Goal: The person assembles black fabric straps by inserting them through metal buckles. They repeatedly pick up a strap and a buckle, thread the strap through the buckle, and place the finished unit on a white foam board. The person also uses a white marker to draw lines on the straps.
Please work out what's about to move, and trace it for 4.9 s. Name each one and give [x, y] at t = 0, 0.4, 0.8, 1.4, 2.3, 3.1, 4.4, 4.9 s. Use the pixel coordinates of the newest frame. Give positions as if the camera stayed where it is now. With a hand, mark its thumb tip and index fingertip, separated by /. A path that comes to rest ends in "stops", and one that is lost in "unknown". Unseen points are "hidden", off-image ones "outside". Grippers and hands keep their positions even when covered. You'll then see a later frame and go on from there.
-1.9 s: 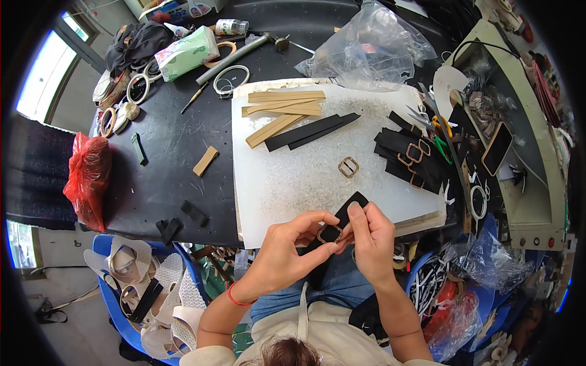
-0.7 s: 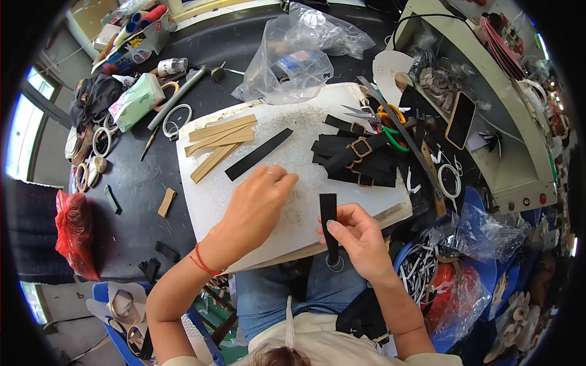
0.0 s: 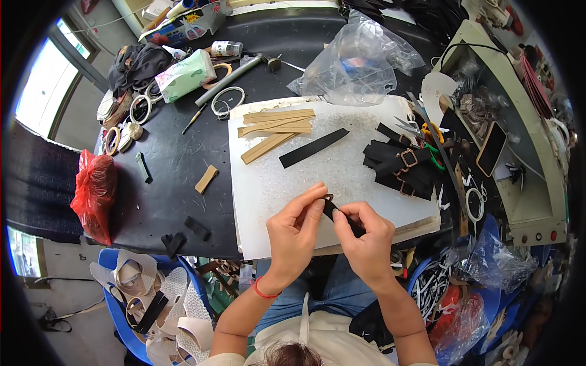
black fabric strap: [342, 218] [347, 215] [325, 198] [333, 235] [301, 207] [321, 232] [315, 240] [313, 246]
square metal buckle: [328, 198] [326, 197] [324, 195] [335, 225] [309, 201] [323, 214] [317, 240] [320, 244]
left hand: [320, 203]/[323, 189] [320, 204]/[324, 188] [318, 206]/[314, 179] [332, 233]/[333, 217] [305, 215]/[279, 178] [314, 226]/[314, 201] [304, 240]/[312, 232] [305, 245]/[311, 237]
right hand: [338, 215]/[343, 213] [330, 203]/[332, 200] [332, 204]/[335, 204] [345, 198]/[343, 206] [319, 222]/[323, 208] [330, 230]/[329, 235] [324, 259]/[327, 212] [320, 261]/[316, 231]

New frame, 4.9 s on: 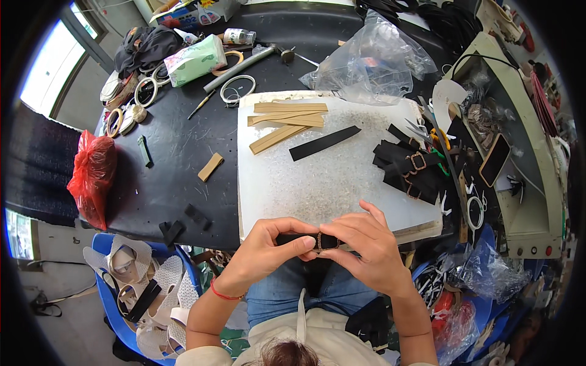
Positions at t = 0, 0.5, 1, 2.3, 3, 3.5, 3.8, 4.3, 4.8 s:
black fabric strap: [320, 242] [334, 240] [340, 246] [418, 180] stops
square metal buckle: [328, 241] [337, 240] [341, 246] [421, 178] stops
black fabric strap: [325, 143] [325, 143] [325, 143] [302, 227] [312, 232] [329, 213] [336, 226] [331, 220] [333, 231]
square metal buckle: hidden hidden hidden hidden hidden [309, 197] [314, 199] [318, 213] [328, 230]
clear plastic bag of buckles: [363, 69] [363, 69] [363, 69] [331, 78] [327, 80] [339, 71] stops
left hand: [313, 241]/[319, 233] [327, 241]/[329, 233] [332, 247]/[335, 240] [336, 77]/[332, 76] [328, 66]/[324, 60] [305, 208]/[302, 183] [302, 208]/[304, 188] [307, 224]/[311, 206] [321, 241]/[322, 226]
right hand: [326, 257]/[325, 226] [343, 253]/[341, 227] [355, 242]/[350, 238] [324, 235]/[318, 225] [327, 241]/[323, 229] [333, 223]/[336, 218] [323, 223]/[323, 216] [327, 222]/[328, 221] [333, 237]/[336, 232]

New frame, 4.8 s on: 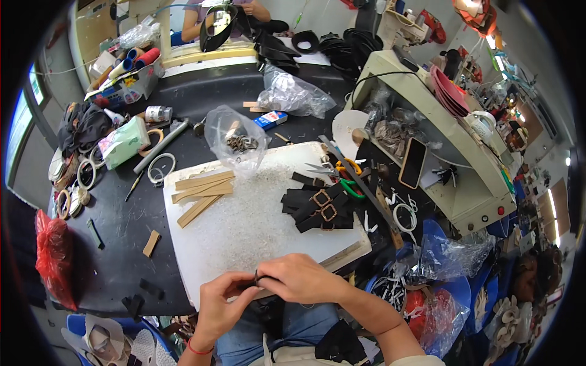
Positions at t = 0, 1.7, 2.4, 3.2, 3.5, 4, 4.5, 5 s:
black fabric strap: [264, 278] [251, 276] [253, 295] [247, 279] [232, 268] [233, 270] [234, 271] [255, 271]
square metal buckle: [256, 278] [248, 270] [253, 294] [253, 277] [229, 268] [231, 270] [232, 270] [248, 271]
left hand: [255, 288]/[252, 276] [248, 280]/[241, 270] [246, 301]/[248, 291] [234, 286]/[234, 278] [216, 294]/[214, 273] [209, 294]/[225, 268] [209, 285]/[216, 260] [237, 294]/[247, 280]
right hand: [262, 283]/[265, 278] [256, 269]/[258, 282] [262, 300]/[258, 269] [264, 289]/[251, 267] [276, 282]/[272, 251] [237, 280]/[234, 260] [275, 281]/[277, 255] [329, 236]/[333, 193]

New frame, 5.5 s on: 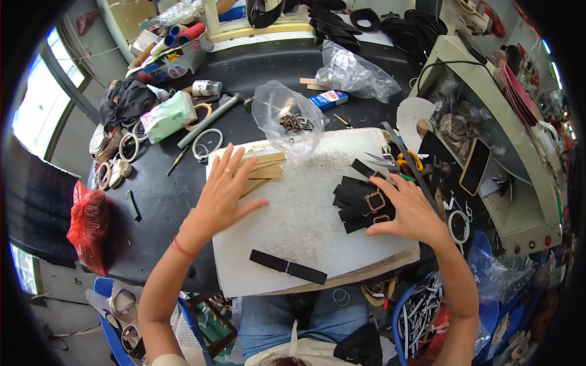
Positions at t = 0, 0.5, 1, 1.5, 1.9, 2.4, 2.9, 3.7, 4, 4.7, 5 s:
black fabric strap: [288, 267] [288, 267] [288, 267] [288, 267] [288, 267] [288, 267] [288, 267] [288, 267] [288, 267] [291, 265] [300, 265]
bunch of black buckled straps: [364, 201] [356, 200] [279, 180] [290, 189] [283, 198] stops
small white glue bottle: hidden hidden hidden hidden hidden hidden hidden [286, 327] [283, 303] [323, 296] [333, 286]
small white conical cap: hidden hidden hidden hidden hidden hidden hidden [260, 327] [225, 304] [161, 247] [161, 247]
left hand: [256, 191]/[254, 160] [266, 202]/[268, 166] [262, 216]/[257, 150] [280, 219]/[287, 171] [145, 273]/[135, 266] [117, 258]/[117, 260] [80, 272]/[80, 270] [274, 325]/[265, 329] [246, 290]/[240, 293] [237, 267]/[232, 254] [297, 294]/[293, 274]
right hand: [372, 233]/[377, 179] [366, 225]/[359, 181] [262, 193]/[248, 183] [331, 209]/[318, 181] [372, 217]/[363, 207] [296, 229]/[300, 219] [330, 234]/[333, 223] [278, 338]/[282, 318] [277, 312]/[283, 295] [306, 298]/[313, 281] [314, 292]/[320, 272]

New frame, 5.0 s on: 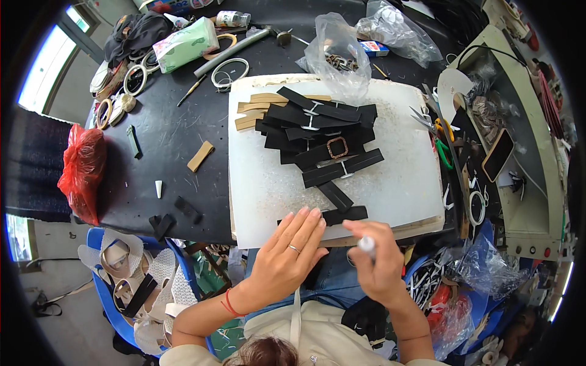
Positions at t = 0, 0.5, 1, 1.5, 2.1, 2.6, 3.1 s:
small white glue bottle: [367, 245] [348, 248] [342, 246] [353, 232] [346, 244] [346, 241] [384, 242]
left hand: [320, 250]/[319, 226] [319, 241]/[319, 227] [308, 250]/[309, 231] [304, 239]/[309, 230] stops
right hand: [344, 249]/[354, 227] [326, 253]/[339, 235] [322, 251]/[331, 234] [340, 239]/[341, 218] [342, 253]/[350, 226] [340, 254]/[350, 227] [377, 245]/[385, 227]

